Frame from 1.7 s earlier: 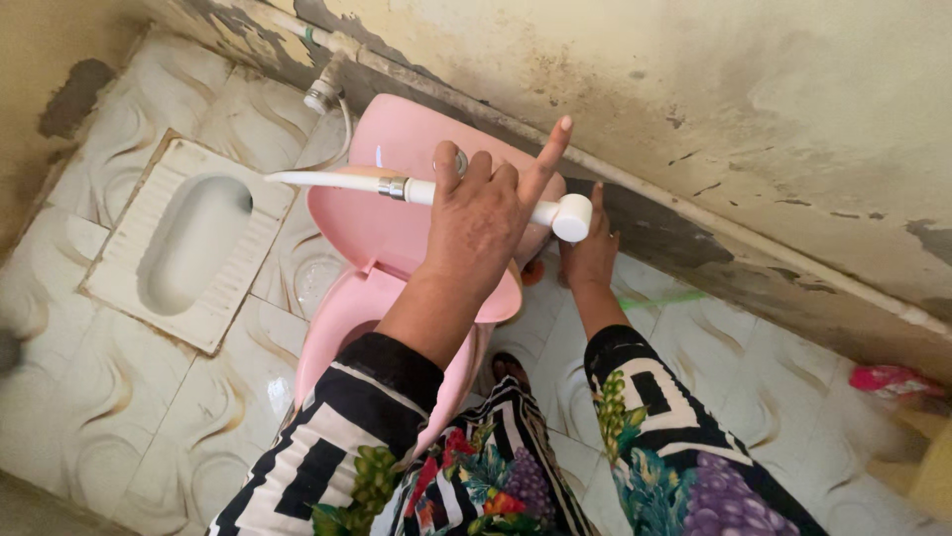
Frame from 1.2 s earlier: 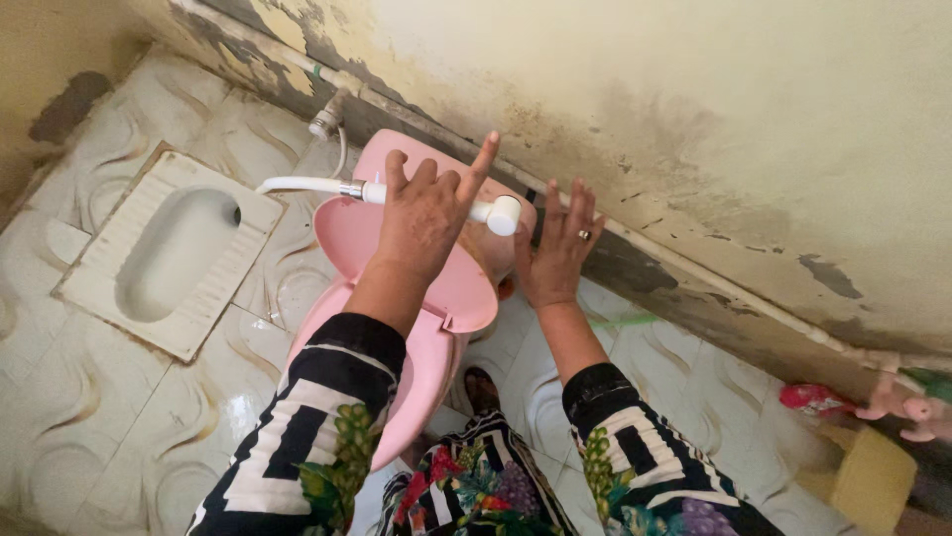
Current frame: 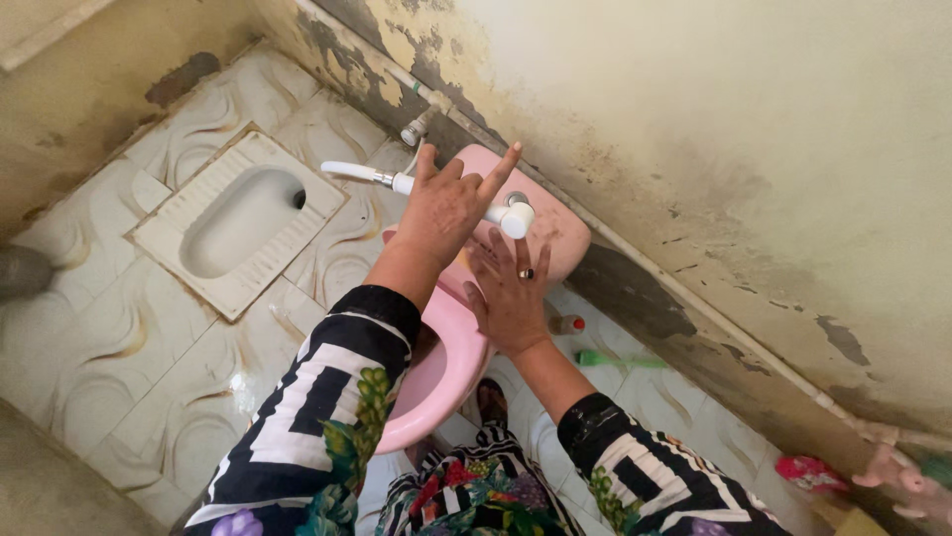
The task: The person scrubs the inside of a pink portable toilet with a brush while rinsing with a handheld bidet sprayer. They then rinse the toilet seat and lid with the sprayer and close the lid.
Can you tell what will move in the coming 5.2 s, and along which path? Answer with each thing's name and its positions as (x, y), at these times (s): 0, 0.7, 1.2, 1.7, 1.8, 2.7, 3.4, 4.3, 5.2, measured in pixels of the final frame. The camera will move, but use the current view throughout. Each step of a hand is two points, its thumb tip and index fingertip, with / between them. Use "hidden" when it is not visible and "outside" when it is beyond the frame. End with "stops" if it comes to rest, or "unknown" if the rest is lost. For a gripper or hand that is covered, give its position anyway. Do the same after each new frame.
white handheld bidet sprayer: (463, 201) (385, 259) (309, 305) (306, 313) (310, 318) (442, 295) (418, 153) (434, 94) (412, 196)
stained pink toilet lid: (454, 272) (393, 367) (363, 390) (358, 382) (358, 388) (400, 399) stops
left hand: (470, 194)/(515, 142) (396, 250)/(438, 208) (332, 289)/(347, 256) (321, 301)/(348, 263) (326, 307)/(354, 268) (445, 286)/(490, 244) (449, 153)/(429, 72) (460, 98)/(440, 29) (423, 185)/(435, 162)
right hand: (468, 286)/(472, 249) (322, 468)/(295, 430) (228, 535)/(206, 504) (279, 465)/(269, 429) (315, 426)/(311, 392) (509, 329)/(525, 281) (532, 177)/(553, 120) (582, 57)/outside (562, 131)/(567, 69)

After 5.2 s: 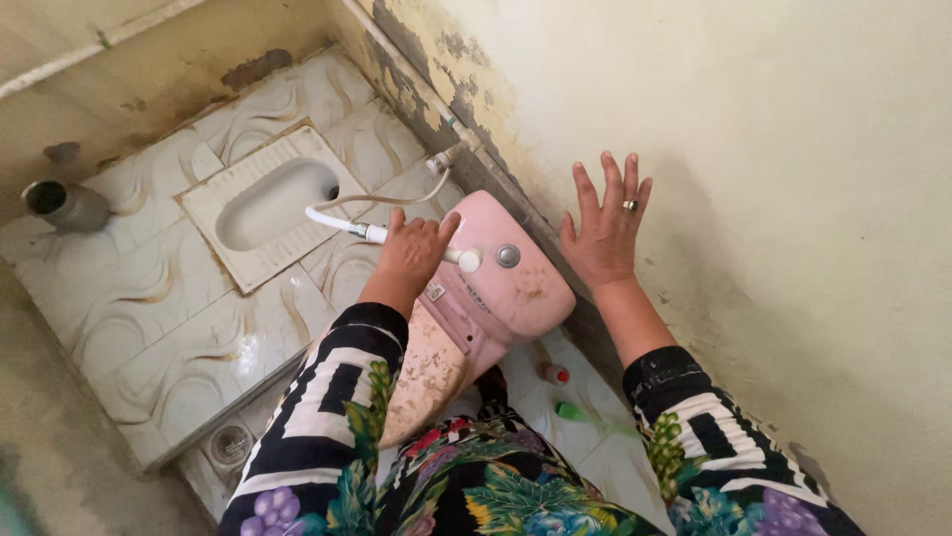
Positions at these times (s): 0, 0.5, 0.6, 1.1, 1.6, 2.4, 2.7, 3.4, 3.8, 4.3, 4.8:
white handheld bidet sprayer: (424, 246) (456, 294) (455, 296) (415, 304) (395, 347) (351, 295) (342, 285) (352, 297) (344, 310) (341, 306) (369, 270)
left hand: (436, 238)/(451, 220) (470, 292)/(482, 268) (471, 290)/(477, 268) (426, 299)/(444, 296) (409, 355)/(441, 340) (238, 363)/(100, 398) (354, 311)/(268, 335) (340, 289)/(301, 273) (329, 290)/(300, 278) (321, 284)/(299, 277) (339, 330)/(272, 352)
right hand: (567, 216)/(577, 165) (556, 232)/(558, 185) (556, 236)/(560, 189) (532, 257)/(532, 211) (413, 305)/(357, 285) (381, 299)/(385, 272) (377, 286)/(383, 269) (367, 292)/(336, 267) (350, 316)/(331, 274) (345, 316)/(343, 284) (377, 281)/(382, 250)

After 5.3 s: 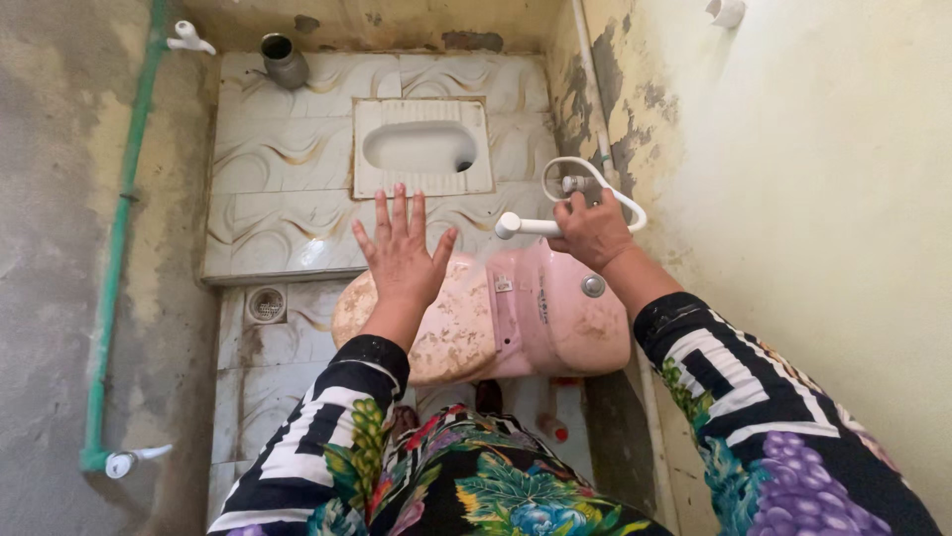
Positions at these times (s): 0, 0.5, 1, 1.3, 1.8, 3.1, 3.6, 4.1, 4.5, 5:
white handheld bidet sprayer: (547, 228) (509, 278) (488, 274) (480, 284) (542, 294) (542, 293) (502, 284) (504, 277) (521, 268) (582, 288)
left hand: (454, 232)/(417, 190) (414, 273)/(387, 230) (368, 296)/(335, 254) (362, 314)/(323, 275) (407, 330)/(373, 289) (422, 347)/(388, 304) (391, 346)/(353, 302) (372, 345)/(335, 302) (374, 343)/(336, 299) (417, 343)/(387, 294)
right hand: (550, 240)/(564, 210) (511, 291)/(521, 261) (485, 288)/(496, 254) (482, 294)/(486, 260) (551, 296)/(547, 265) (544, 301)/(549, 270) (506, 295)/(513, 265) (502, 291)/(511, 256) (516, 282)/(529, 251) (592, 297)/(597, 261)

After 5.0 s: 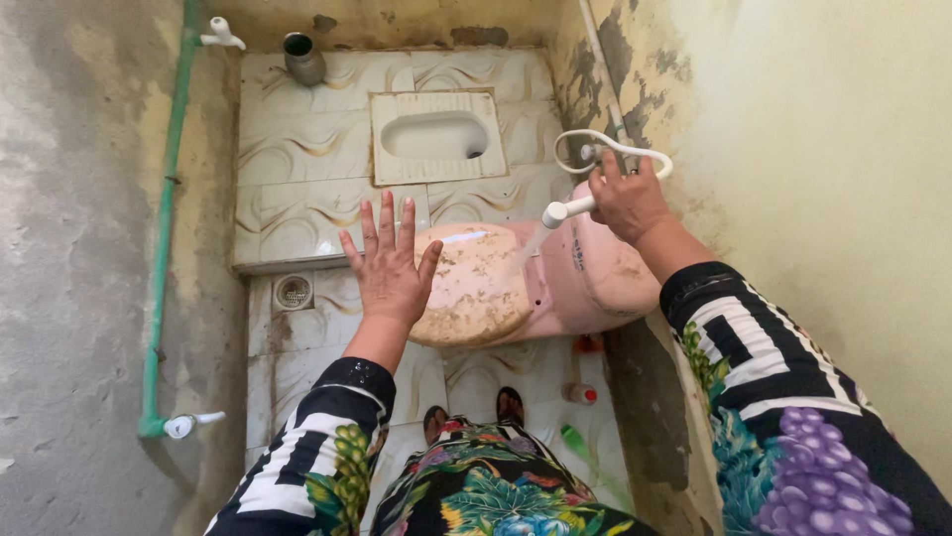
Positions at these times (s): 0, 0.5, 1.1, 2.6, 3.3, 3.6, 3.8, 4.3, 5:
white handheld bidet sprayer: (588, 203) (640, 215) (652, 209) (634, 235) (650, 162) (631, 188) (645, 182) (674, 141) (626, 175)
left hand: (440, 244)/(409, 200) (509, 247)/(486, 195) (592, 225)/(576, 175) (578, 228)/(563, 181) (544, 231)/(525, 184) (540, 228)/(522, 182) (540, 232)/(520, 185) (538, 234)/(519, 189) (531, 232)/(515, 188)
right hand: (597, 210)/(599, 174) (651, 216)/(647, 184) (664, 195)/(656, 180) (643, 228)/(637, 206) (652, 173)/(663, 148) (635, 190)/(641, 160) (654, 177)/(655, 154) (687, 145)/(700, 120) (634, 178)/(643, 156)

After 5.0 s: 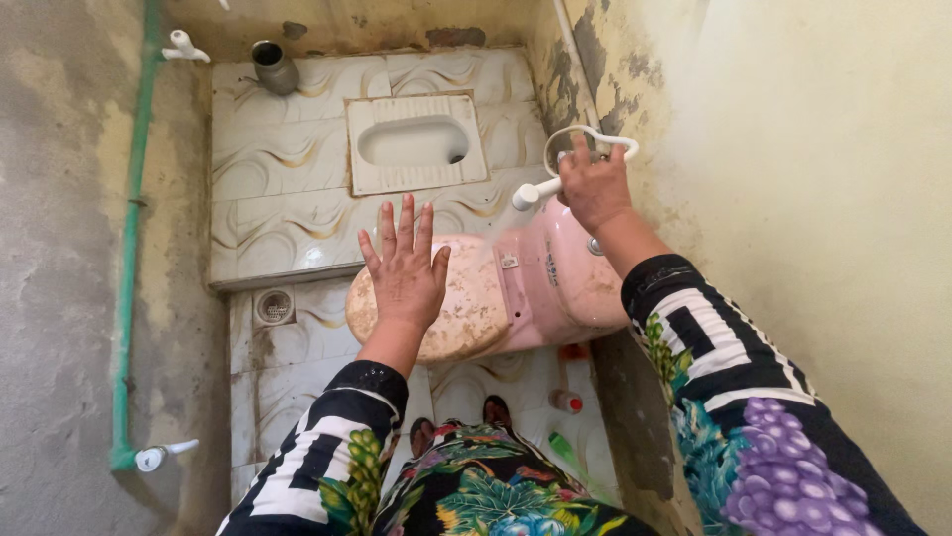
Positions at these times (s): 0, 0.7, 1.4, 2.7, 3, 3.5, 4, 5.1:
white handheld bidet sprayer: (556, 185) (475, 215) (479, 218) (659, 216) (666, 225) (668, 230) (621, 203) (496, 228)
left hand: (447, 250)/(428, 205) (400, 253)/(371, 208) (376, 265)/(346, 225) (536, 263)/(518, 215) (568, 248)/(552, 199) (574, 241)/(556, 195) (539, 238)/(519, 190) (425, 234)/(398, 188)
right hand: (565, 187)/(572, 165) (484, 207)/(488, 194) (486, 203)/(495, 199) (664, 194)/(665, 179) (676, 207)/(674, 190) (674, 214)/(666, 193) (631, 195)/(640, 179) (503, 220)/(512, 211)

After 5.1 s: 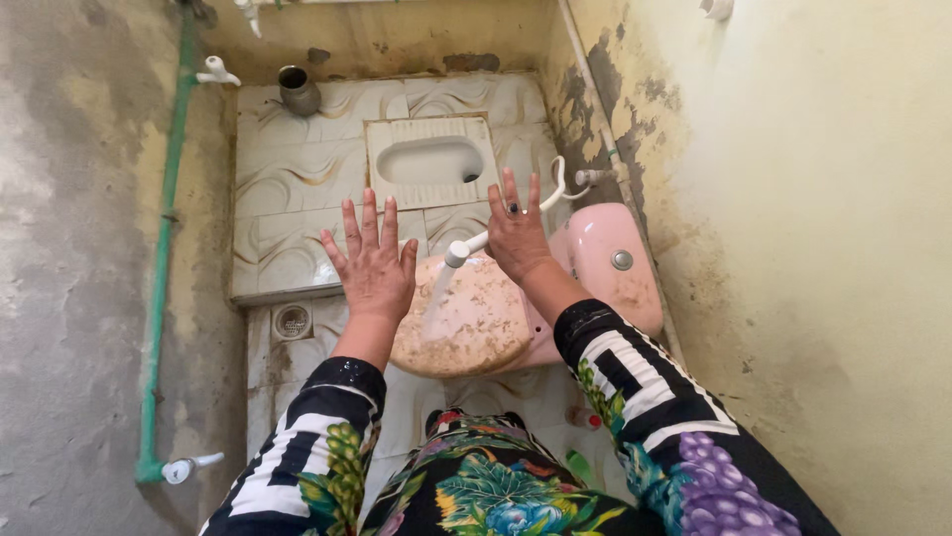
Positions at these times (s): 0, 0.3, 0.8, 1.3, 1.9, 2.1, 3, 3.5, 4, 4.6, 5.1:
white handheld bidet sprayer: (485, 238) (481, 221) (523, 196) (596, 204) (649, 228) (665, 231) (615, 256) (536, 244) (503, 219) (568, 256) (645, 238)
left hand: (414, 242)/(389, 198) (395, 243)/(366, 200) (404, 246)/(378, 201) (448, 249)/(430, 203) (498, 255)/(486, 211) (517, 259)/(505, 212) (542, 256)/(525, 212) (481, 253)/(460, 210) (434, 255)/(408, 211) (476, 242)/(455, 197) (540, 258)/(531, 209)
right hand: (492, 230)/(501, 222) (488, 217)/(497, 204) (533, 192)/(542, 180) (604, 202)/(619, 181) (661, 214)/(667, 206) (677, 220)/(683, 208) (622, 250)/(628, 235) (541, 244)/(551, 227) (510, 220)/(521, 210) (573, 256)/(585, 237) (657, 225)/(663, 208)

